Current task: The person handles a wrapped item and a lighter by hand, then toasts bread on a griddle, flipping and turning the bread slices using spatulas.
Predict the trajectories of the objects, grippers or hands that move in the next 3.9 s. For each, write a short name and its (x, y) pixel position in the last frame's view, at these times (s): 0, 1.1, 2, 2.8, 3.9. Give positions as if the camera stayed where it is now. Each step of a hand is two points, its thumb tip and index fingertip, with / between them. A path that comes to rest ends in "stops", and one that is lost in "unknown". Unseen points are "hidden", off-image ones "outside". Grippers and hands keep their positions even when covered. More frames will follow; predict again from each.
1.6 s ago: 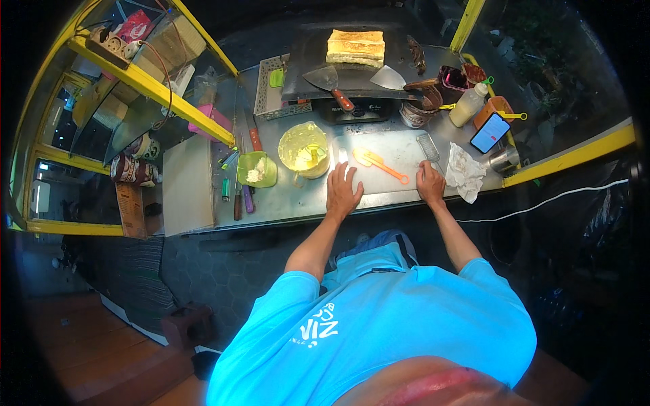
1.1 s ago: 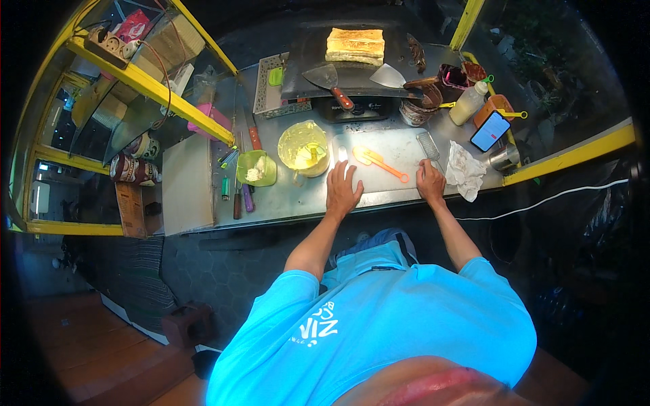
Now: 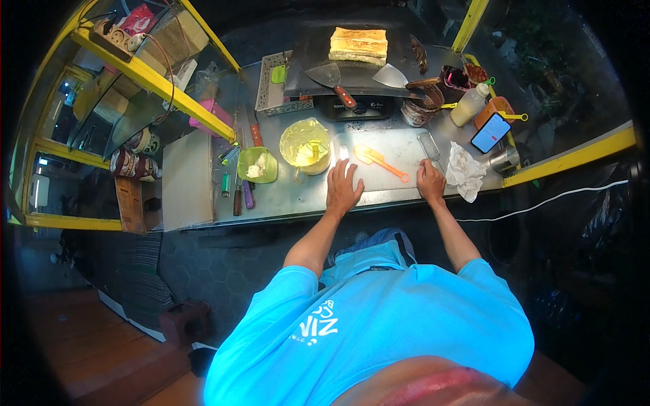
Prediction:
toasted bread: (359, 46) (359, 46) (359, 46) (359, 48) (376, 36)
spatula with reddish wooden handle: (332, 84) (332, 84) (329, 70) (308, 50) (333, 72)
spatula with dark handle: (402, 80) (402, 80) (416, 56) (391, 62) (419, 57)
left hand: (362, 181)/(356, 166) (355, 177)/(352, 169) (329, 80)/(333, 92) (312, 54)/(305, 66) (335, 85)/(328, 101)
right hand: (422, 167)/(423, 164) (436, 108)/(433, 107) (414, 69)/(414, 63) (396, 72)/(394, 65) (424, 70)/(424, 64)

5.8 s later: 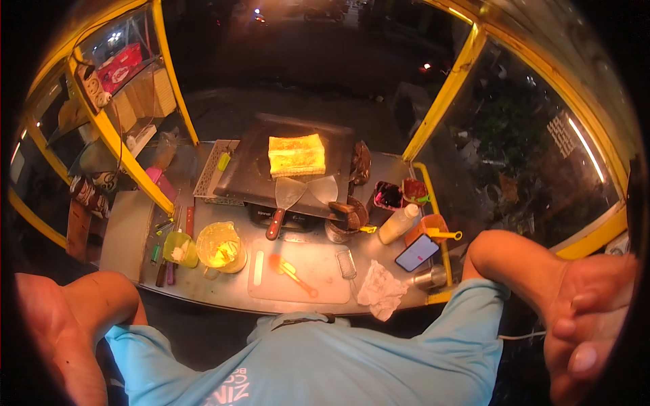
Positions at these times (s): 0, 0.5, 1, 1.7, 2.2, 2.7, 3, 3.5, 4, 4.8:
spatula with reddish wooden handle: (283, 204) (283, 204) (283, 204) (283, 204) (277, 206) (275, 208) (264, 210) (225, 187) (240, 173) (247, 154)
spatula with dark handle: (330, 197) (330, 197) (330, 197) (329, 195) (332, 195) (329, 195) (339, 187) (323, 180) (334, 146) (325, 177)
right hand: (525, 398)/(573, 334) (535, 379)/(566, 315) (571, 382)/(561, 293) (341, 215)/(347, 197) (336, 204)/(339, 199) (336, 200)/(338, 199) (352, 195)/(351, 190) (336, 195)/(339, 186) (340, 171)/(341, 160) (343, 168)/(341, 171)

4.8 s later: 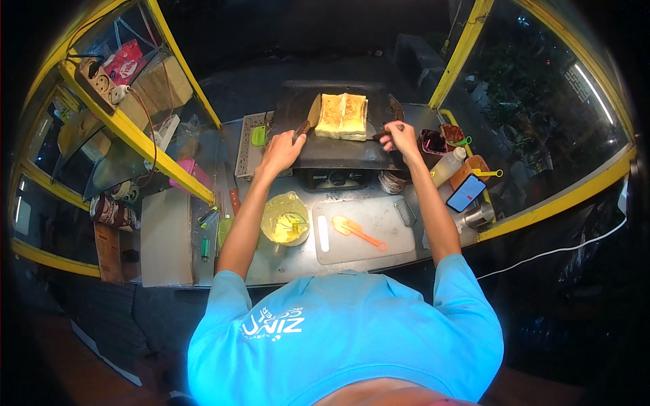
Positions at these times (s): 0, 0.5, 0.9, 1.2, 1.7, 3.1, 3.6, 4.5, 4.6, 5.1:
toasted bread: (341, 116) (343, 114) (341, 114) (334, 115) (333, 112) (331, 119) (327, 114) (344, 118) stops
spatula with reddish wooden handle: (309, 120) (316, 127) (313, 128) (307, 127) (301, 122) (295, 118) (299, 120) (308, 112) (299, 113) (317, 124)
spatula with dark handle: (374, 135) (380, 121) (373, 124) (383, 136) (354, 135) (372, 149) (355, 121) (383, 137) (392, 129) (378, 135)
left hand: (303, 136)/(294, 142) (310, 145)/(302, 152) (305, 143)/(299, 152) (302, 142)/(296, 151) (296, 139)/(287, 147) (285, 128)/(278, 135) (284, 135)/(278, 144) (285, 126)/(281, 140) (279, 129)/(278, 141) (308, 139)/(301, 145)
right hand: (387, 125)/(384, 128) (383, 134)/(387, 128) (378, 142)/(381, 138) (393, 143)/(393, 142) (359, 147)/(362, 143) (396, 138)/(393, 142) (366, 106)/(365, 112) (395, 127)/(392, 131) (399, 126)/(397, 129) (392, 127)/(389, 131)

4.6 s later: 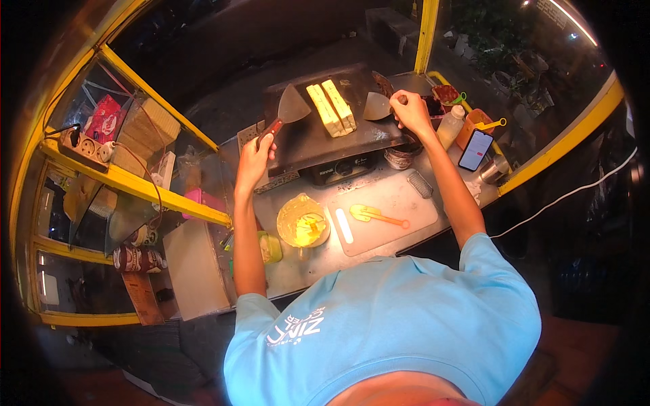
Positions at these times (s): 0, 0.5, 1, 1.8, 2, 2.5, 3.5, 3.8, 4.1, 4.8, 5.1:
spatula with reddish wooden handle: (286, 114) (309, 120) (302, 125) (348, 152) (355, 153) stops
spatula with dark handle: (385, 105) (373, 114) (348, 107) (385, 126) stops
left hand: (273, 135)/(275, 147) (304, 136)/(300, 144) (303, 137)/(298, 146) (337, 169)/(347, 181) (343, 180)/(356, 183) (352, 233)/(350, 238) (366, 236)/(358, 229) (362, 234)/(355, 228) stops
right hand: (391, 100)/(391, 103) (385, 102)/(383, 107) (353, 114)/(355, 110) (394, 111)/(394, 125) (397, 119)/(394, 118) (404, 215)/(411, 218) (416, 217)/(412, 207) stops

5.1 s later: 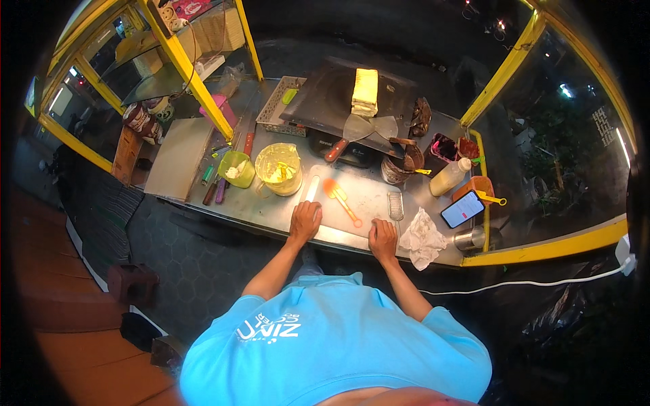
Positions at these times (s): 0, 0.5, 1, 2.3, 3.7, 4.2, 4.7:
left hand: (320, 211)/(319, 207) (319, 210)/(318, 207) (318, 210)/(319, 208) (232, 348)/(247, 336) outside outside outside

